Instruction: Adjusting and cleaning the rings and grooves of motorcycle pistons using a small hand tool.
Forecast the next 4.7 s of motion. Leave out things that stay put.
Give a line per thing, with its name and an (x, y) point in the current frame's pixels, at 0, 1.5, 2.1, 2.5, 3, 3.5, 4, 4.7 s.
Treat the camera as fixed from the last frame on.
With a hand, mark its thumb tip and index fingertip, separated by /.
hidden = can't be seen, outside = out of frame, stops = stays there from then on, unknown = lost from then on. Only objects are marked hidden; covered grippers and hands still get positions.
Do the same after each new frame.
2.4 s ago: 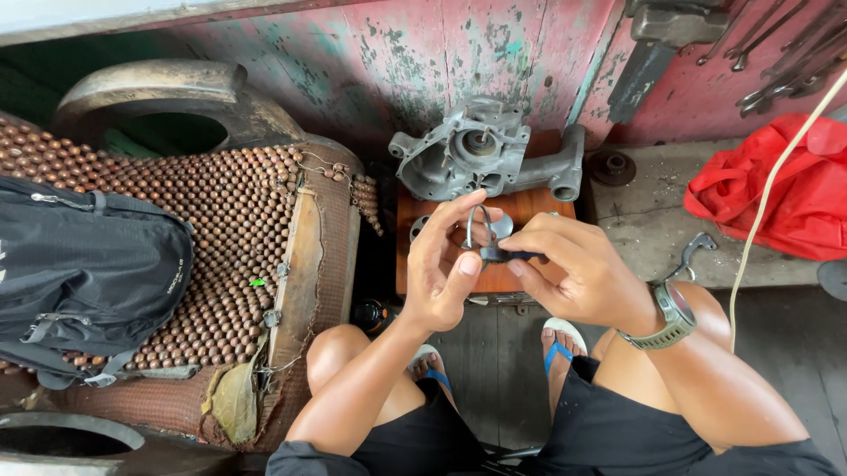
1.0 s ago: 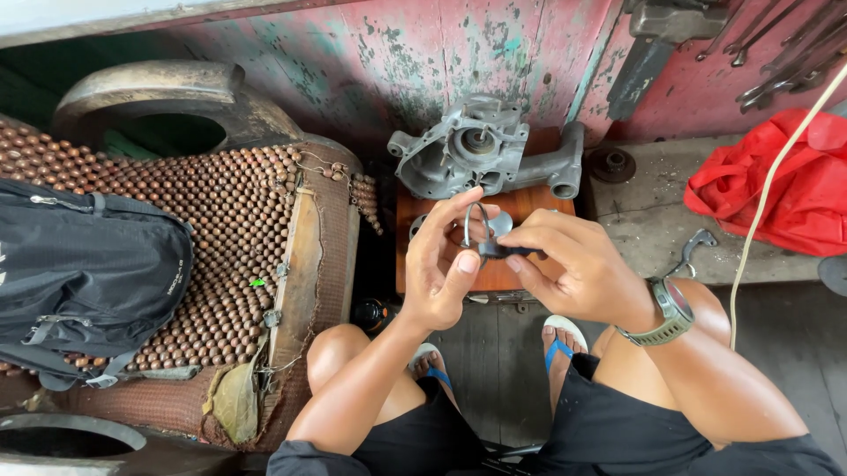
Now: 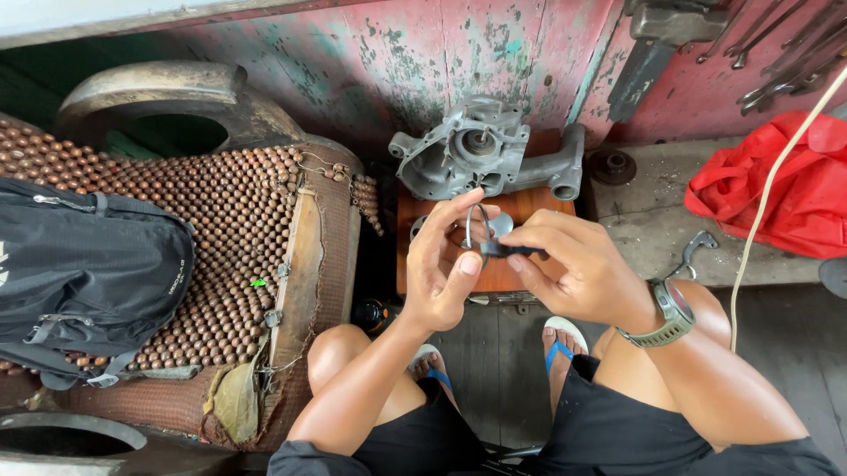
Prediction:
left hand: (475, 256)/(478, 191) (482, 255)/(478, 189) (488, 252)/(476, 185) (491, 251)/(477, 184) (496, 252)/(478, 186) (501, 253)/(481, 188) stops

